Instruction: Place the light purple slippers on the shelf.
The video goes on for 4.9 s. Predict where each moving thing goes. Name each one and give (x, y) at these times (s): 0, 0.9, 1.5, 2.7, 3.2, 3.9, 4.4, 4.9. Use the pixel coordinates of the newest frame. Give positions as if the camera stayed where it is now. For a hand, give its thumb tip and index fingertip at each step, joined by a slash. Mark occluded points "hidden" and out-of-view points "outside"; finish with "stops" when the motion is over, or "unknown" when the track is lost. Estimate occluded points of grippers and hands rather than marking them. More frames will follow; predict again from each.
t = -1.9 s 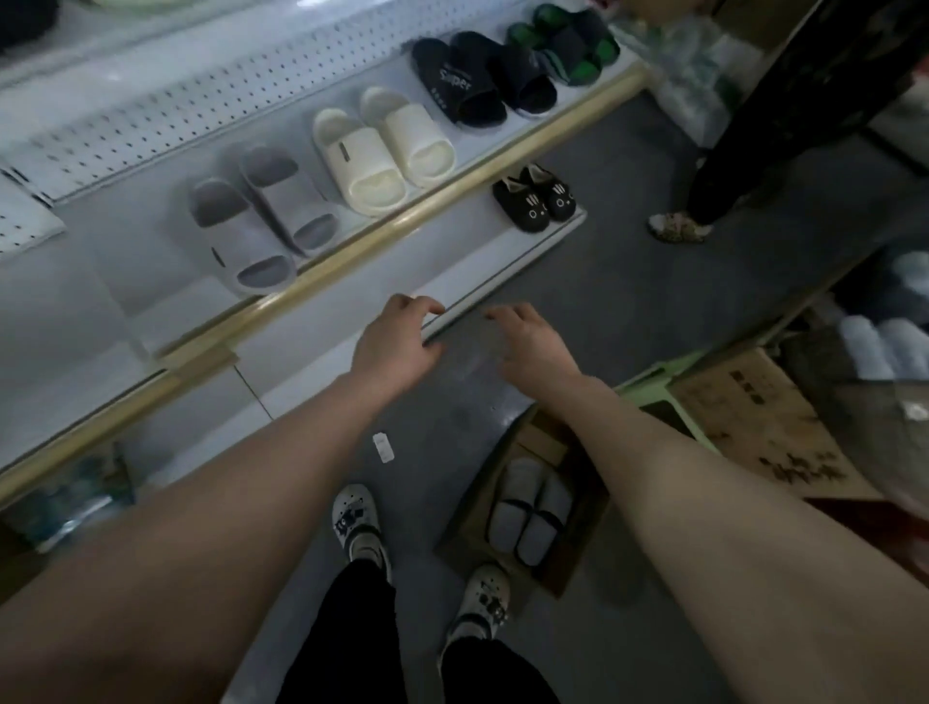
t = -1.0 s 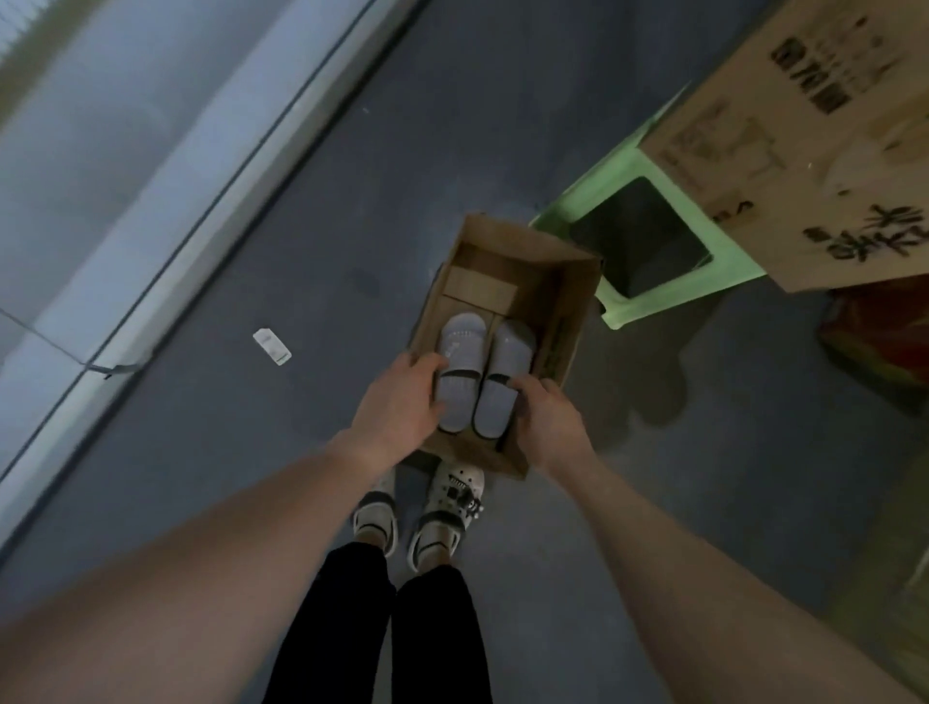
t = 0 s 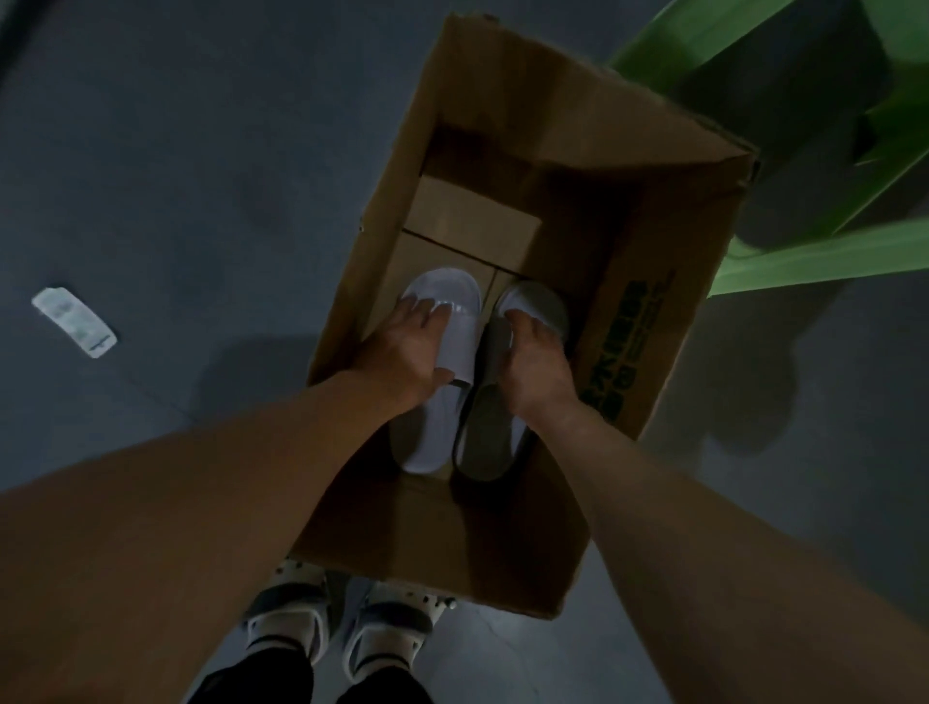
light purple slide slipper: (436, 369) (414, 374) hidden hidden hidden hidden hidden hidden
light purple slide slipper: (508, 380) (592, 417) hidden hidden hidden hidden hidden hidden
left hand: (453, 368)/(441, 294) (450, 377)/(463, 308) unknown
right hand: (506, 358)/(513, 309) (540, 377)/(568, 321) unknown

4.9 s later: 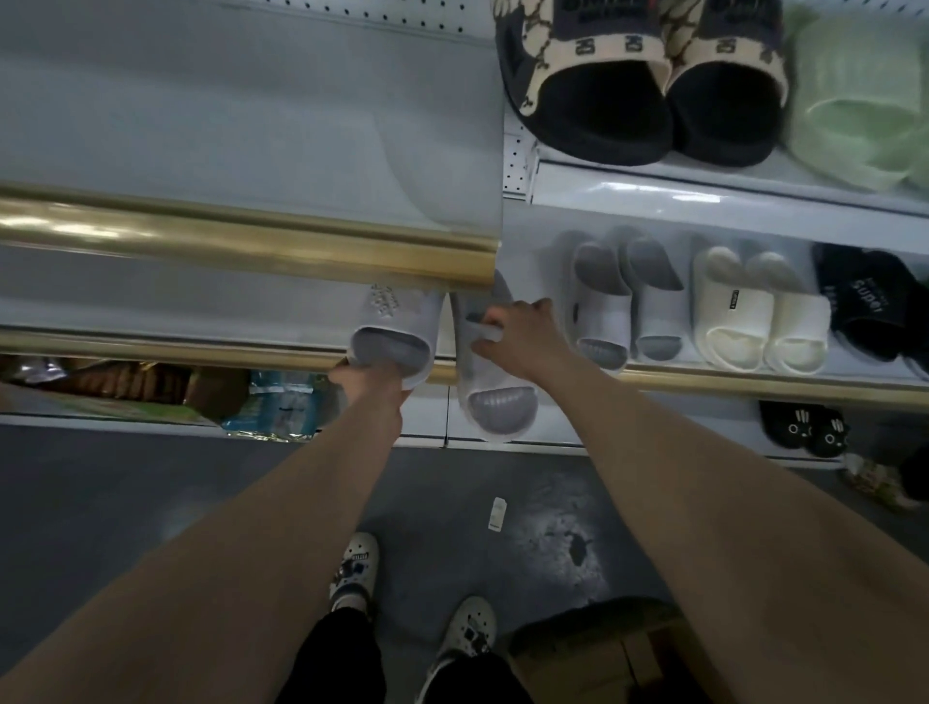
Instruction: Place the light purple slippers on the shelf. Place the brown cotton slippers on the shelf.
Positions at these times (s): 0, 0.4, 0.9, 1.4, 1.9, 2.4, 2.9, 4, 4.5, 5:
light purple slide slipper: (398, 319) (357, 309) (353, 311) (351, 315) (354, 322) stops
light purple slide slipper: (492, 353) (443, 330) (428, 329) stops
left hand: (389, 365)/(358, 363) (352, 340)/(335, 338) (345, 346)/(325, 335) (373, 344)/(342, 330) (512, 368)/(510, 340) (829, 553)/(836, 492) outside outside outside outside
right hand: (473, 340)/(486, 336) (428, 297)/(446, 292) (417, 294)/(426, 290) (438, 327)/(446, 311) (550, 386)/(568, 342) (850, 605)/(892, 541) outside outside outside outside

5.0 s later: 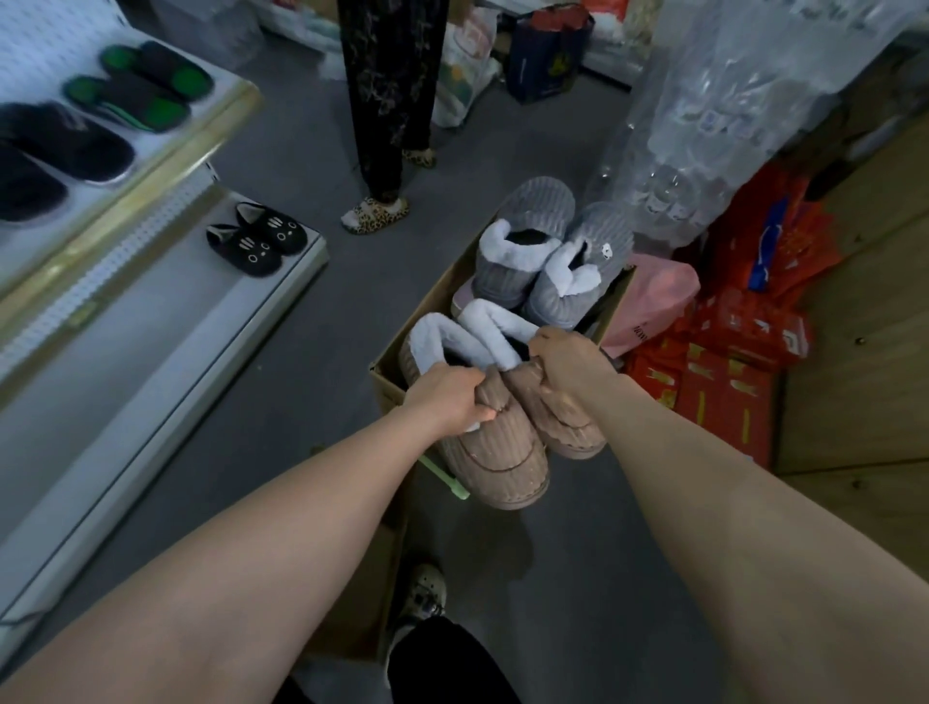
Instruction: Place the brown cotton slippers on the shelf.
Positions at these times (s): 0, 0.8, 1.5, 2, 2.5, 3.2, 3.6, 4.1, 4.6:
brown cotton slipper: (476, 415) (272, 389) outside outside outside hidden hidden outside outside
brown cotton slipper: (540, 386) (379, 324) outside outside outside hidden hidden hidden outside
left hand: (496, 408)/(479, 387) (283, 385)/(243, 380) outside outside unknown
right hand: (540, 370)/(536, 355) (370, 312)/(376, 293) outside outside unknown

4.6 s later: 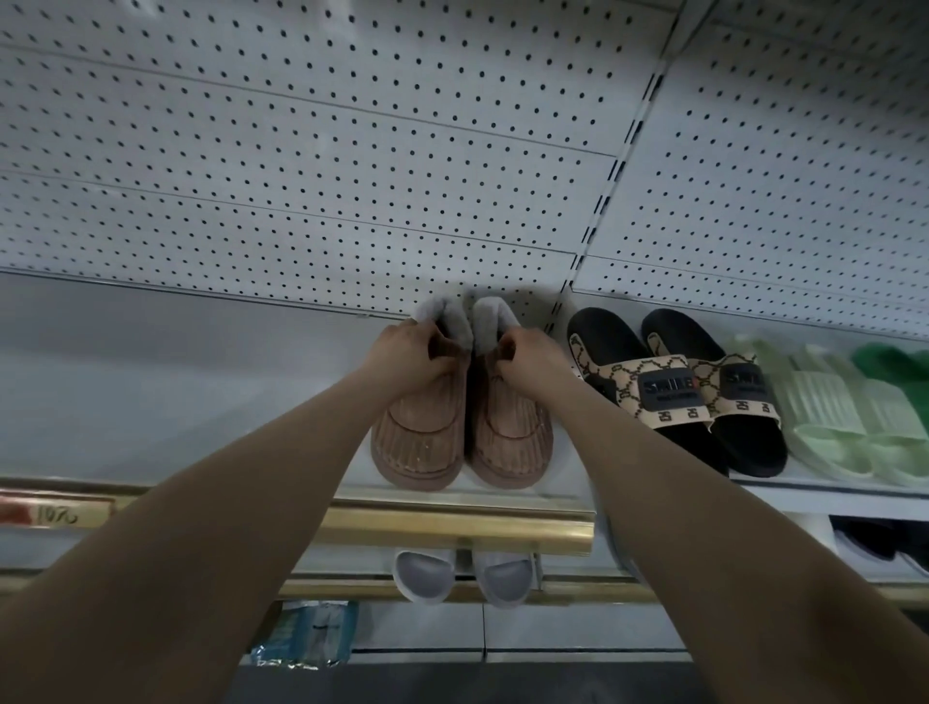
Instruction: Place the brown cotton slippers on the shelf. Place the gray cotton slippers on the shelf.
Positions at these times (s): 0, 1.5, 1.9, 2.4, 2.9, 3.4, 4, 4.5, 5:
left hand: (457, 358)/(446, 325) (638, 559)/(666, 512) outside unknown
right hand: (502, 364)/(502, 358) (696, 621)/(709, 568) outside unknown

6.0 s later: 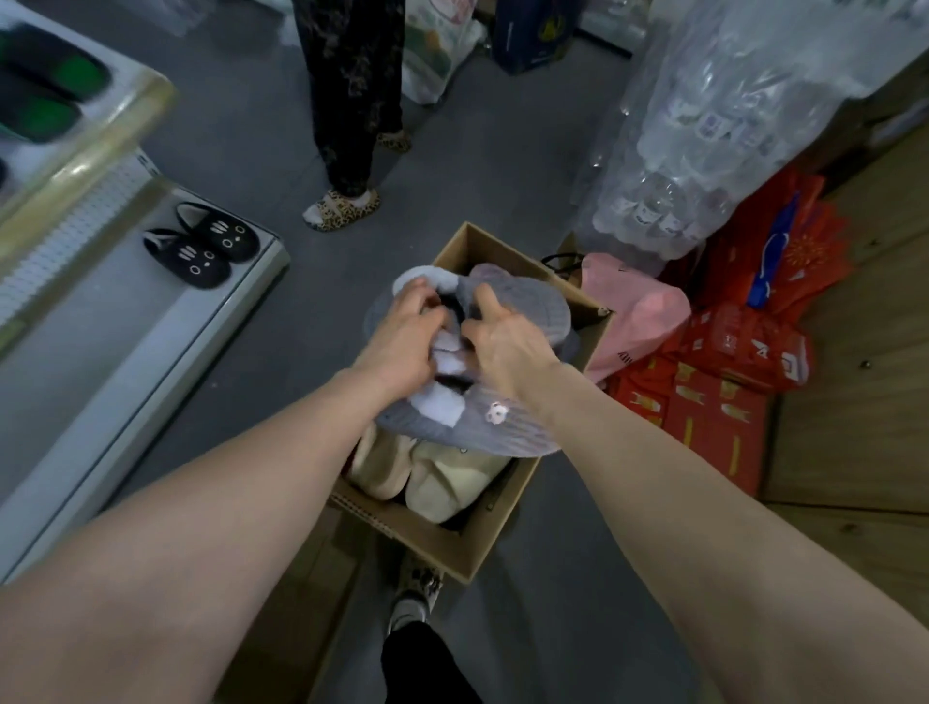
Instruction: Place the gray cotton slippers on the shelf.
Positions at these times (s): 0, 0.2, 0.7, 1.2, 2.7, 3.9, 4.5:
gray cotton slipper: (467, 415) (471, 425) (456, 439) (151, 566) hidden hidden hidden
gray cotton slipper: (491, 312) (479, 315) (467, 342) (293, 450) hidden hidden hidden
left hand: (451, 343)/(450, 315) (408, 374)/(412, 359) (444, 420)/(425, 397) (149, 562)/(122, 561) unknown
right hand: (467, 342)/(466, 333) (466, 348)/(443, 336) (461, 357)/(458, 342) (202, 516)/(233, 492) unknown

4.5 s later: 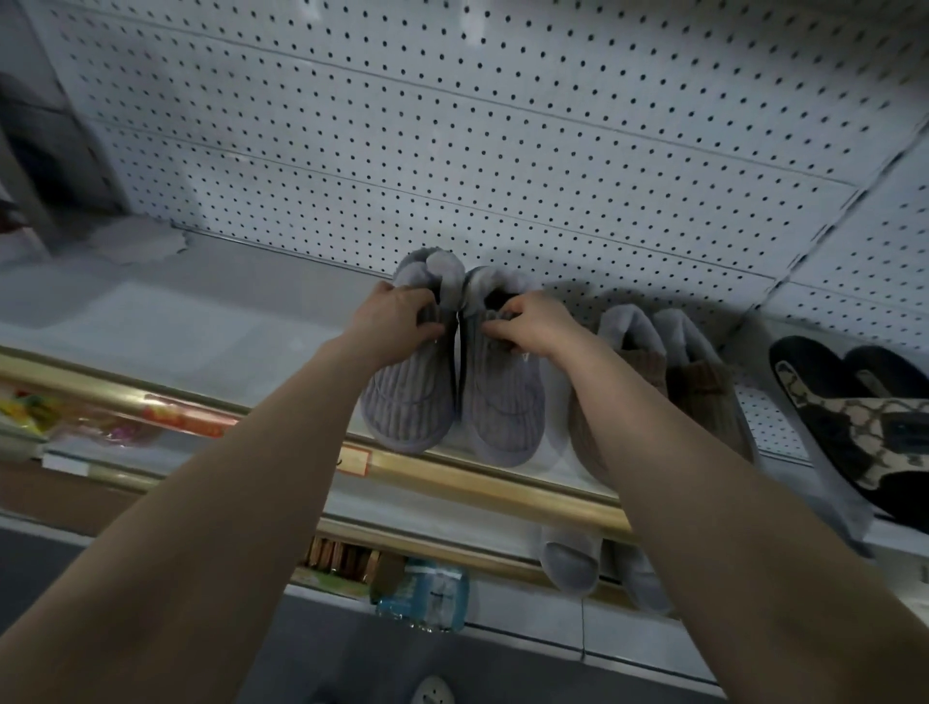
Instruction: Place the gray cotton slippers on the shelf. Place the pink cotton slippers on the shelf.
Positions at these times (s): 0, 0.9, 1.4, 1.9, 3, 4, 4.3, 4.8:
left hand: (438, 326)/(426, 317) (434, 309)/(436, 299) (509, 361)/(513, 353) (709, 549)/(724, 527) unknown
right hand: (479, 325)/(495, 332) (494, 313)/(490, 306) (555, 385)/(559, 369) (758, 622)/(764, 586) unknown

